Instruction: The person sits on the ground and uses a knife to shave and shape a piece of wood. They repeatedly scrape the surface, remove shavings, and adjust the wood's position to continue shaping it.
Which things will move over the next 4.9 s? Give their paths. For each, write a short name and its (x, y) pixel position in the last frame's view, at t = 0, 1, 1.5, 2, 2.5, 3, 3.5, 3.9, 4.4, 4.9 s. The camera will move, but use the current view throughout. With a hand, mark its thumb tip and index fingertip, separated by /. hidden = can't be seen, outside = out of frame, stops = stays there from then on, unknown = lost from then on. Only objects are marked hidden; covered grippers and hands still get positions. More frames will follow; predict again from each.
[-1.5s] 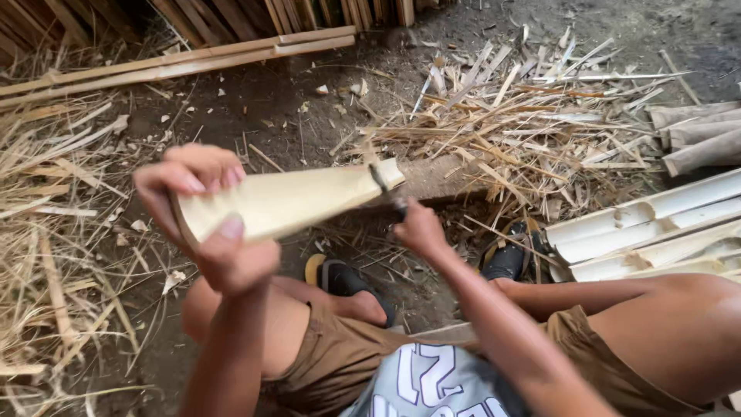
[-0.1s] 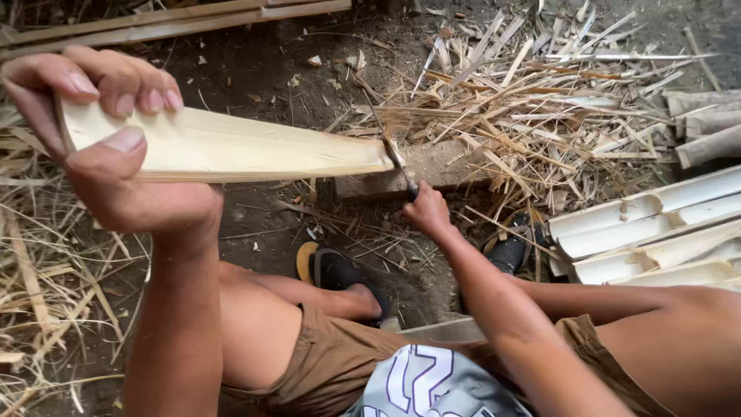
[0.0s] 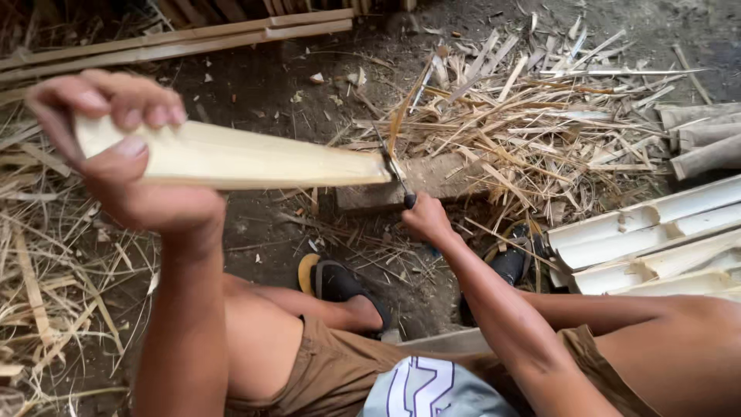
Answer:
split bamboo piece: (237, 158) (285, 121) (257, 120) (263, 136) stops
long knife with dark blue handle: (396, 171) (411, 202) (412, 202) (421, 204) (421, 202) (422, 200) (422, 203) (420, 202) stops
left hand: (142, 132)/(110, 107) (234, 57)/(219, 28) (93, 33)/outside (83, 62)/(141, 28) (80, 63)/(139, 29) (84, 64)/(141, 31) (84, 66)/(141, 30) (81, 65)/(137, 29) (82, 66)/(137, 28) (86, 87)/(156, 49)
right hand: (409, 210)/(416, 199) (407, 237)/(412, 242) (406, 238)/(411, 243) (413, 243)/(418, 245) (414, 240)/(418, 243) (415, 239)/(418, 243) (414, 240)/(418, 245) (413, 240)/(417, 243) (413, 240)/(416, 244) (413, 231)/(421, 239)

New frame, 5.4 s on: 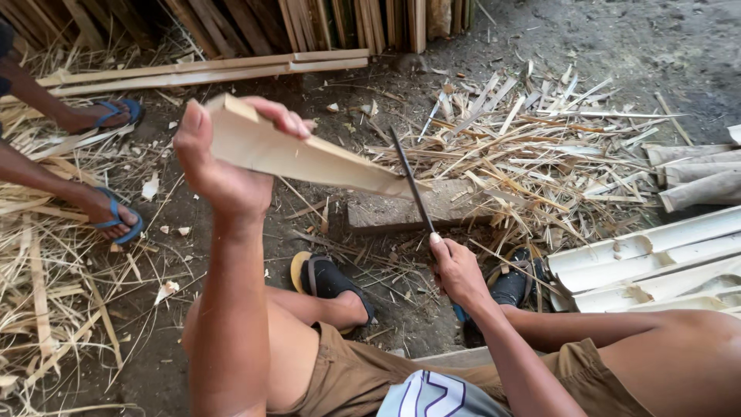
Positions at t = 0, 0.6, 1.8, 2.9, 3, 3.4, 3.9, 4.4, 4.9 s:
split bamboo piece: (310, 160) (309, 162) (287, 151) (275, 151) (271, 145) (287, 154) (286, 157) (280, 142) (302, 161)
long knife with dark blue handle: (421, 211) (394, 183) (454, 206) (370, 195) (393, 195) (434, 217) (373, 197) (389, 200) (399, 198)
left hand: (194, 109)/(280, 119) (189, 139)/(272, 151) (116, 119)/(217, 119) (128, 114)/(193, 94) (118, 112)/(188, 89) (209, 126)/(216, 110) (234, 126)/(219, 122) (231, 118)/(220, 116) (260, 121)/(207, 103)
right hand: (431, 234)/(434, 262) (410, 237)/(415, 260) (454, 217)/(458, 235) (396, 240)/(403, 241) (406, 226)/(409, 229) (442, 233)/(444, 260) (394, 246)/(403, 270) (419, 250)/(427, 269) (418, 241)/(423, 267)

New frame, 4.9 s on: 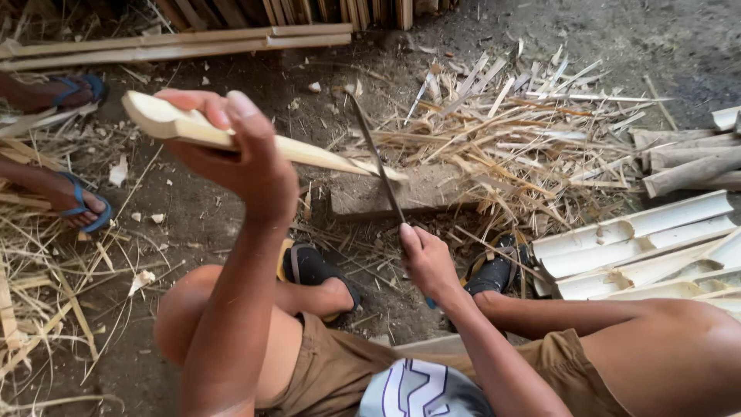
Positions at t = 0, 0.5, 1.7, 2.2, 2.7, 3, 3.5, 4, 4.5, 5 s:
split bamboo piece: (287, 149) (235, 123) (336, 71) (285, 88) (273, 155) (268, 153) (265, 143) (271, 135) (264, 138) (272, 128)
long knife with dark blue handle: (388, 185) (362, 191) (423, 206) (419, 205) (409, 184) (444, 123) (419, 141) (403, 159) (404, 179) (409, 178)
left hand: (240, 105)/(179, 84) (242, 103)/(150, 105) (366, 76)/(298, 25) (353, 104)/(351, 92) (334, 151)/(329, 142) (321, 148)/(319, 144) (328, 137)/(322, 132) (334, 137)/(321, 127) (343, 133)/(320, 119) (350, 135)/(332, 120)
right hand: (407, 230)/(411, 256) (393, 245)/(397, 257) (435, 220)/(429, 246) (413, 239)/(418, 241) (412, 227)/(421, 219) (426, 181)/(440, 180) (416, 196)/(424, 193) (410, 205)/(416, 201) (410, 217)/(415, 210) (417, 218)/(423, 212)

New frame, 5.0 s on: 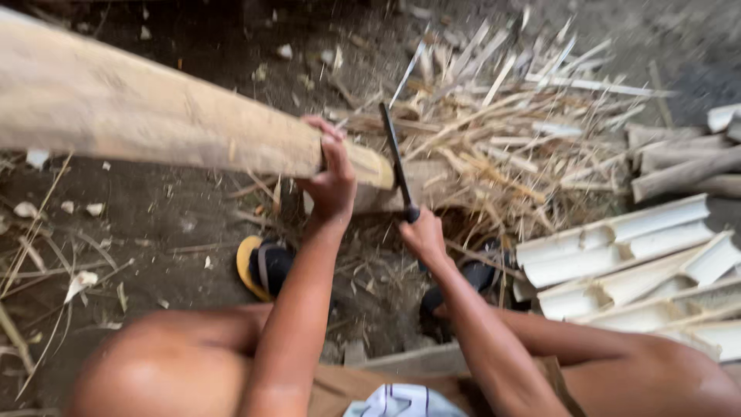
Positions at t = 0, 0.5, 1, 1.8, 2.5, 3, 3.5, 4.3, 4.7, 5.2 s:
split bamboo piece: (237, 131) (239, 122) (221, 156) (299, 205) (207, 132) (239, 253) (229, 254) (224, 246) (215, 253) (250, 280)
long knife with dark blue handle: (401, 176) (413, 179) (415, 194) (421, 196) (410, 216) (370, 231) (319, 253) (363, 218) (398, 200) (354, 230)
left hand: (336, 142)/(314, 124) (339, 138)/(319, 126) (296, 148)/(286, 132) (321, 202)/(316, 178) (300, 163)/(284, 145) (115, 241)/(98, 199) (127, 263)/(64, 224) (168, 268)/(47, 224) (112, 273)/(10, 211) (182, 317)/(120, 265)
right hand: (406, 222)/(413, 215) (408, 225)/(411, 221) (416, 231)/(421, 228) (404, 241)/(412, 239) (398, 250)/(409, 248) (384, 286)/(397, 274) (348, 320)/(355, 305) (376, 269)/(377, 257) (399, 241)/(404, 233) (357, 276)/(366, 259)

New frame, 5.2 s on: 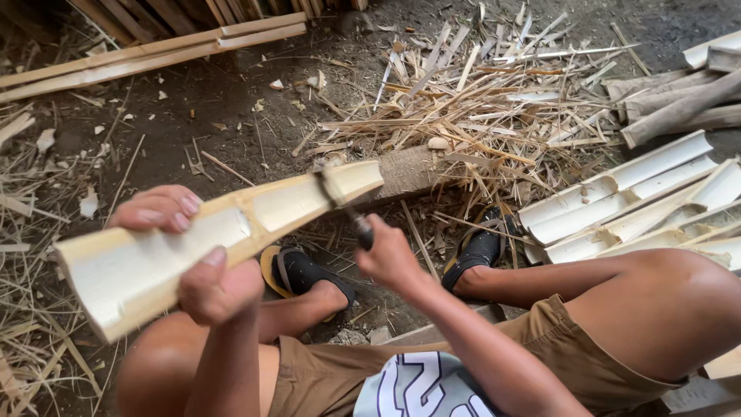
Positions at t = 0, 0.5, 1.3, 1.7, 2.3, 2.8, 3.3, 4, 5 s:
split bamboo piece: (249, 220) (225, 209) (219, 211) (206, 179) (189, 198) (192, 195) (209, 200) (193, 193) (189, 170)
long knife with dark blue handle: (345, 206) (345, 175) (377, 200) (395, 183) (368, 190) (379, 193) (357, 193) (400, 187) (304, 199)
left hand: (202, 251)/(152, 210) (170, 233)/(108, 192) (155, 229)/(77, 184) (110, 196)/(108, 147) outside/(33, 196) (34, 189)/(71, 178) (111, 208)/(159, 192) (51, 200)/(110, 187) (217, 176)/(140, 147)
right hand: (355, 245)/(360, 230) (368, 228)/(371, 216) (386, 232)/(392, 224) (400, 228)/(406, 227) (372, 207)/(385, 215) (389, 218)/(401, 224) (384, 243)/(397, 251) (402, 204)/(414, 212) (357, 273)/(367, 267)

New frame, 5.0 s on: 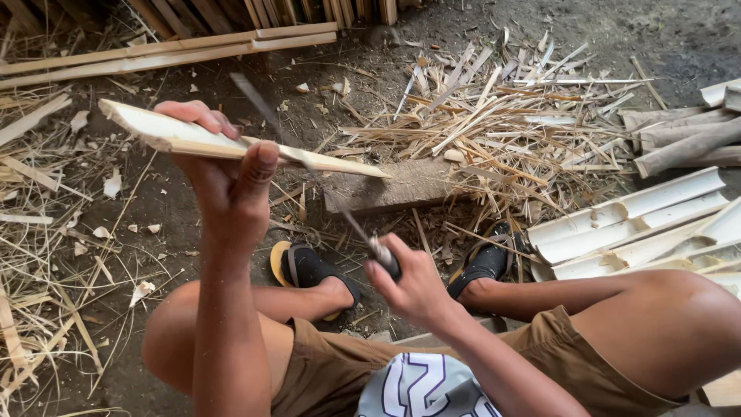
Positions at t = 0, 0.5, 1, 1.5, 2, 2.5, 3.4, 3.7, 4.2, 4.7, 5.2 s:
split bamboo piece: (243, 147) (234, 149) (234, 148) (231, 149) (210, 136) (212, 140) (235, 127) (246, 142) (243, 158) (240, 145) (241, 149)
long knife with dark blue handle: (330, 191) (393, 206) (407, 201) (338, 180) (386, 195) (365, 201) (403, 192) (492, 185) (397, 174) (373, 172) (389, 167)
left hand: (268, 154)/(203, 123) (220, 149)/(174, 122) (233, 158)/(179, 104) (260, 148)/(183, 127) (187, 120)/(134, 97) (180, 104)/(124, 102) (285, 128)/(288, 127) (291, 135)/(292, 132) (279, 144)/(283, 147) (292, 142)/(292, 142) (293, 141)/(293, 140)
right hand: (374, 264)/(382, 262) (395, 230)/(405, 232) (416, 226)/(425, 236) (373, 253)/(381, 253) (395, 222)/(398, 232) (371, 228)/(378, 230) (408, 236)/(415, 229) (464, 214)/(466, 219) (398, 213)/(409, 209) (382, 209)/(386, 205) (386, 195)/(388, 201)

